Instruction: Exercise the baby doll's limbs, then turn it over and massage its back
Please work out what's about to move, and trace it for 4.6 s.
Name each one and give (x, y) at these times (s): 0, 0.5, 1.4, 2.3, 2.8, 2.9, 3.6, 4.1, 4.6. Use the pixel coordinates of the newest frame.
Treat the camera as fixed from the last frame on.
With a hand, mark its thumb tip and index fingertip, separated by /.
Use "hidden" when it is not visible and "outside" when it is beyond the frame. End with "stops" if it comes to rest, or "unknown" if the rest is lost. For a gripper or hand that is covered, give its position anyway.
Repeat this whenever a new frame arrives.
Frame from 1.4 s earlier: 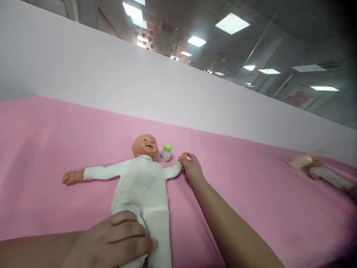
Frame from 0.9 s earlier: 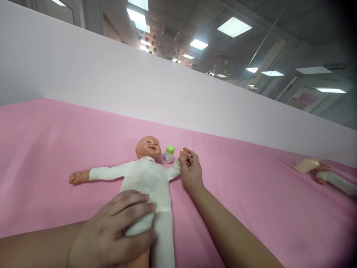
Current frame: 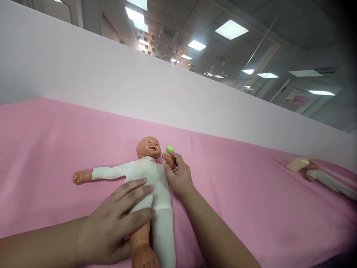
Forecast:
left hand: (141, 233)/(152, 214) (153, 266)/outside (141, 201)/(147, 186) outside/(160, 267) (141, 221)/(152, 207) (144, 208)/(150, 192) (150, 264)/(163, 258) outside (138, 204)/(147, 184)
right hand: (166, 165)/(168, 153) (179, 160)/(181, 161) (160, 170)/(156, 162) (177, 162)/(179, 163) (169, 162)/(167, 159) (159, 169)/(158, 164) (177, 156)/(177, 151) (181, 161)/(183, 158) (165, 164)/(166, 155)

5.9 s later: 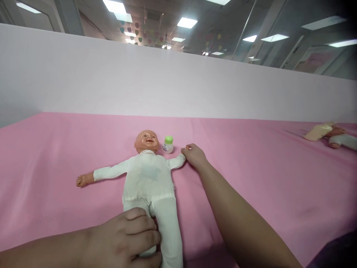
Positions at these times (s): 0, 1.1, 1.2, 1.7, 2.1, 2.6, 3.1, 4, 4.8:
right hand: (182, 150)/(185, 148) (164, 165)/(157, 162) (159, 182)/(153, 178) outside/(143, 265) outside/(139, 267) (163, 179)/(156, 171) (158, 183)/(148, 180) outside (146, 225)/(148, 186)

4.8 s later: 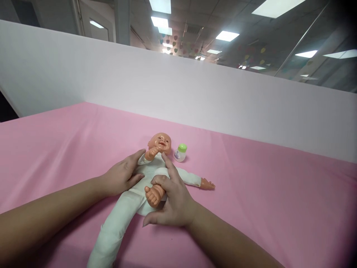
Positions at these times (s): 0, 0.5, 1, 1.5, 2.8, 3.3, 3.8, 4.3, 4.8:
left hand: (140, 173)/(146, 152) (142, 173)/(152, 160) (141, 166)/(140, 162) (127, 147)/(126, 145) (144, 172)/(151, 158) (127, 145)/(125, 145) (124, 144)/(123, 142) (145, 171)/(152, 160) (143, 166)/(147, 155)
right hand: (141, 225)/(151, 187) (149, 198)/(152, 186) (132, 246)/(139, 234) unknown

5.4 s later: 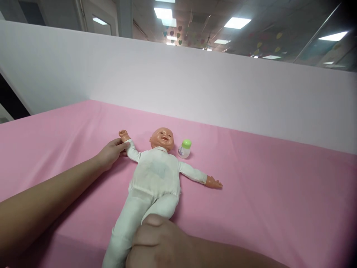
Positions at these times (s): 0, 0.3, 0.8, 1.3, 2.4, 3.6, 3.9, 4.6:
left hand: (131, 143)/(130, 144) (132, 143)/(129, 144) (144, 162)/(153, 150) (144, 162)/(152, 149) (132, 141)/(133, 145) (135, 147)/(136, 143) (127, 144)/(126, 142) (135, 150)/(134, 136)
right hand: outside outside (147, 212)/(155, 190) (154, 192)/(159, 176) outside (134, 244)/(147, 214) outside outside/(125, 267)

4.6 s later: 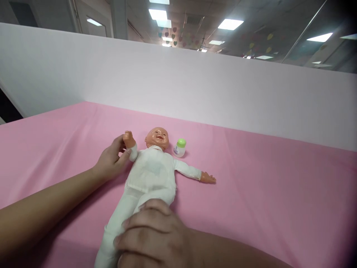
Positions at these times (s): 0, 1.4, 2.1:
left hand: (130, 150)/(129, 137) (118, 140)/(114, 136) (125, 148)/(125, 144)
right hand: outside/(119, 264) outside/(124, 267) (139, 232)/(145, 213)

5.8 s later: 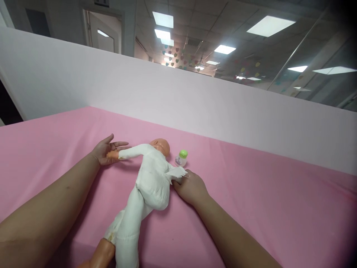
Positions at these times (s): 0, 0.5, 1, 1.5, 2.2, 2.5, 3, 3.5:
baby doll with white cloth body: (152, 180) (152, 178) (153, 174) (155, 170) (160, 173) (159, 172) (157, 172) (155, 171)
left hand: (117, 135)/(128, 145) (145, 154)/(146, 145) (152, 190)/(156, 156) (148, 181)/(148, 155) (144, 190)/(157, 156) (143, 196)/(154, 156) (151, 189)/(157, 181) (152, 181)/(146, 187)
right hand: (176, 178)/(176, 181) (175, 180)/(175, 179) (161, 195)/(169, 200) (150, 209)/(141, 197) (148, 222)/(155, 219) (149, 221)/(153, 218) (163, 185)/(165, 187) (161, 189)/(156, 187)

